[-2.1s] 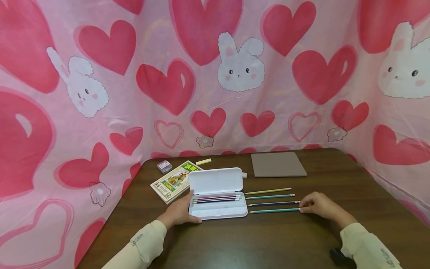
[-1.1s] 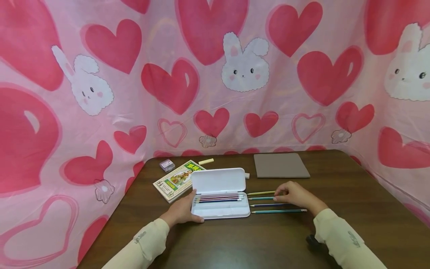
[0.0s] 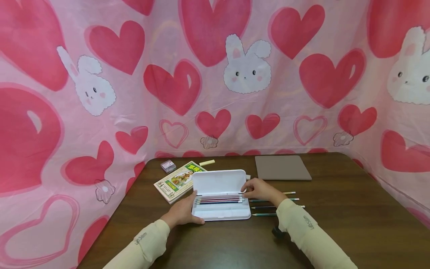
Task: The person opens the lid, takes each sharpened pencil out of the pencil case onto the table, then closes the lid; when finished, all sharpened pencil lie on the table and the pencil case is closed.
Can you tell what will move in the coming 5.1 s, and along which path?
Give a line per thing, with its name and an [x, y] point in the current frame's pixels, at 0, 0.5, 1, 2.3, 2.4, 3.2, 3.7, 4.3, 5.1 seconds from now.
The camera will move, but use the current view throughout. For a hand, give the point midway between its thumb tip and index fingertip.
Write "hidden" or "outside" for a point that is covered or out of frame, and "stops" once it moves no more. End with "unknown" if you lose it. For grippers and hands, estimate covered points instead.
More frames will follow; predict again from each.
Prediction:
red pencil: [220, 200] [220, 200] [220, 200] [221, 200] [221, 199] [238, 200] [255, 199] [280, 207] [284, 216]
right hand: [242, 197] [238, 200] [238, 205] [239, 203] [240, 203] [260, 202] [276, 201] [301, 210] [304, 222]

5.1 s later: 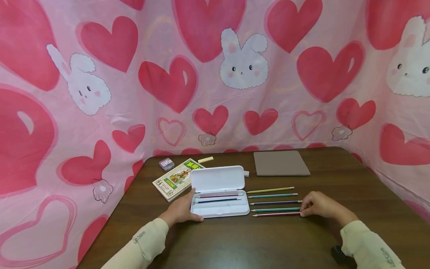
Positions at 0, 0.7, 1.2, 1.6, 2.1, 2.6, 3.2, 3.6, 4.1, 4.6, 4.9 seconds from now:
pink striped pencil: [219, 194] [219, 194] [219, 194] [219, 194] [219, 194] [219, 194] [220, 197] [220, 196] [227, 194] [243, 195] [251, 198]
right hand: [302, 217] [298, 214] [270, 201] [252, 195] [242, 197] [242, 201] [242, 202] [241, 198] [248, 194] [265, 195] [272, 197]

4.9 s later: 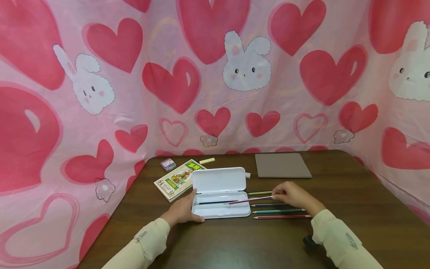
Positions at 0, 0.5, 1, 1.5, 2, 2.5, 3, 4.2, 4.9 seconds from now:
pink striped pencil: [252, 200] [266, 204] [278, 210] [282, 221] [281, 223] [279, 221] [273, 218] stops
right hand: [274, 199] [291, 206] [306, 213] [311, 224] [310, 228] [307, 224] [286, 212] [240, 199] [238, 204]

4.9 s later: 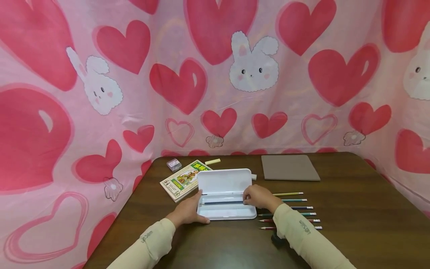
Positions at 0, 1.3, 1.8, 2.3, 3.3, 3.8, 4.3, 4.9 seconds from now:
dark blue pencil: [225, 203] [257, 200] [276, 204] [287, 217] [290, 234] [270, 234] stops
right hand: [244, 206] [282, 205] [304, 210] [315, 224] [318, 238] [314, 234] [290, 216] [265, 205]

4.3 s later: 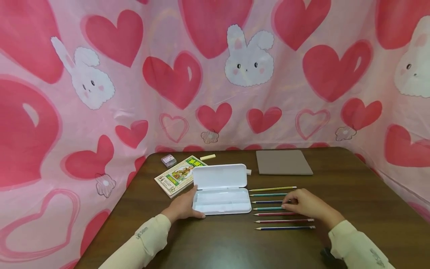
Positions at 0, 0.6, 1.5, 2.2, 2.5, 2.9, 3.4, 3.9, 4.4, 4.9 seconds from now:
dark blue pencil: hidden hidden hidden hidden hidden [223, 200] [222, 199] [226, 197] [243, 199] [261, 203]
right hand: [284, 210] [259, 200] [240, 201] [242, 203] [243, 204] [242, 204] [242, 202] [248, 198] [266, 200] [284, 205]

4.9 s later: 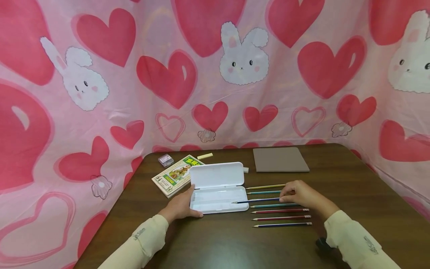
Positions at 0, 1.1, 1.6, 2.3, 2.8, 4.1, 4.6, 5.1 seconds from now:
dark blue pencil: [258, 200] [279, 220] [281, 229] stops
right hand: [281, 202] [305, 223] [309, 232] [308, 234] [308, 232] [277, 209] [262, 204] [251, 192]

